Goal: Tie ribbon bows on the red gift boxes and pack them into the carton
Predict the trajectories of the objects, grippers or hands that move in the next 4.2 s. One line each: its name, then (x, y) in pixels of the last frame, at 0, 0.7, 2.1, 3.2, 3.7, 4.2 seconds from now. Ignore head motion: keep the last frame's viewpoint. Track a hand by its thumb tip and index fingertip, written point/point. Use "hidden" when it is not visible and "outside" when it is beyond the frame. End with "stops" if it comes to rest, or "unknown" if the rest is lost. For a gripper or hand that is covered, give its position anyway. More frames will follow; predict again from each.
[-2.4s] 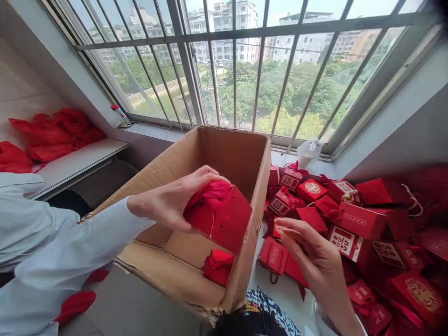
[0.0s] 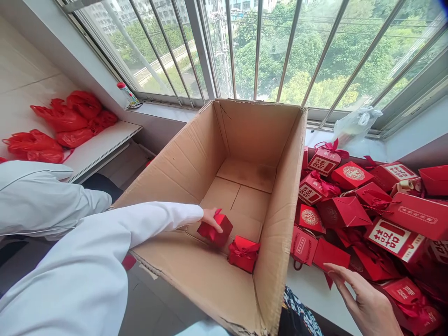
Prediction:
red gift box with gold lettering and ribbon bow: (216, 229) (220, 242) (219, 240) (221, 237) (220, 237) hidden
red gift box with dark cord handle: (330, 257) (330, 257) (330, 257) (332, 250) (364, 270) (365, 271)
left hand: (222, 234)/(219, 217) (231, 246)/(232, 225) (237, 243)/(228, 228) (235, 231)/(230, 230) (234, 228)/(229, 228) unknown
right hand: (334, 279)/(327, 269) (334, 280)/(326, 273) (335, 280)/(328, 272) (335, 267)/(338, 244) (361, 279)/(380, 261) (362, 282)/(384, 266)

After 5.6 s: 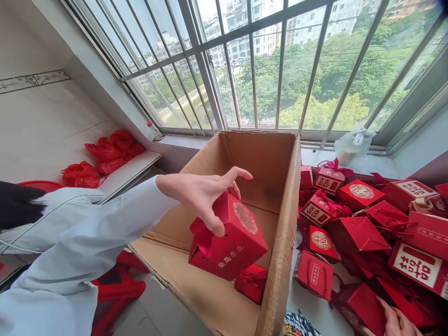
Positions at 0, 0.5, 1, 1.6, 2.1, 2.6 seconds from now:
red gift box with gold lettering and ribbon bow: (227, 238) (237, 236) outside outside outside (329, 327)
red gift box with dark cord handle: hidden (355, 303) (356, 294) (362, 297) (368, 300) (368, 300)
left hand: (225, 235)/(251, 184) (246, 220)/(254, 181) outside outside outside/(369, 282) (331, 287)/(308, 256)

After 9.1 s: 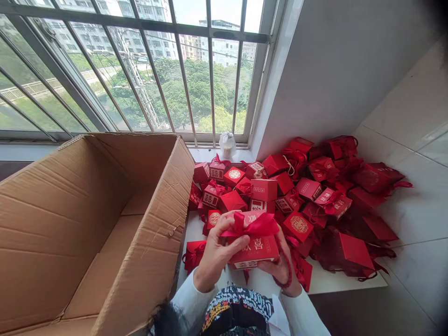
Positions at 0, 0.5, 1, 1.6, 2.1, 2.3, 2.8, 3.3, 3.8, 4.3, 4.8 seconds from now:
pinkish-red gift box with white characters and pink ribbon: (252, 240) (246, 252) stops
left hand: (247, 238)/(244, 227) (245, 252)/(242, 249) (246, 251)/(245, 246) (240, 249)/(238, 245) (237, 253)/(238, 251) (237, 255)/(239, 252) (235, 252)/(237, 254) (240, 252)/(238, 247) (237, 250)/(235, 243) (237, 248)/(236, 244) (234, 243)/(232, 246)
right hand: (261, 263)/(268, 217) (255, 270)/(253, 241) (254, 243)/(252, 245) (252, 262)/(247, 264) (250, 259)/(252, 267) (249, 254)/(251, 253) (250, 259)/(245, 257) (248, 258)/(246, 260) (249, 258)/(246, 258) (253, 258)/(248, 256) (257, 245)/(255, 240)

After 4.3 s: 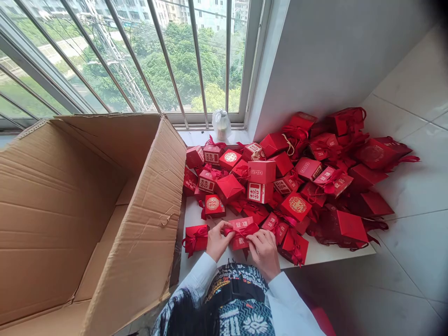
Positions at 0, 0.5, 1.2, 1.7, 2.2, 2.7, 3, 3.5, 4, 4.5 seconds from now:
pinkish-red gift box with white characters and pink ribbon: (241, 232) (242, 234) (240, 231) (237, 240) (253, 241) (261, 241) (252, 250) (249, 249) (258, 234) (263, 216)
left hand: (234, 232)/(233, 228) (231, 227)/(229, 230) (237, 246)/(231, 212) unknown
right hand: (250, 240)/(245, 239) (254, 228)/(251, 222) (256, 244)/(253, 223) (286, 235)/(268, 204) (313, 240)/(282, 197) (269, 279)/(285, 199) (258, 284)/(275, 205) (257, 282)/(268, 207) (286, 252)/(272, 210) (284, 217)/(280, 185)

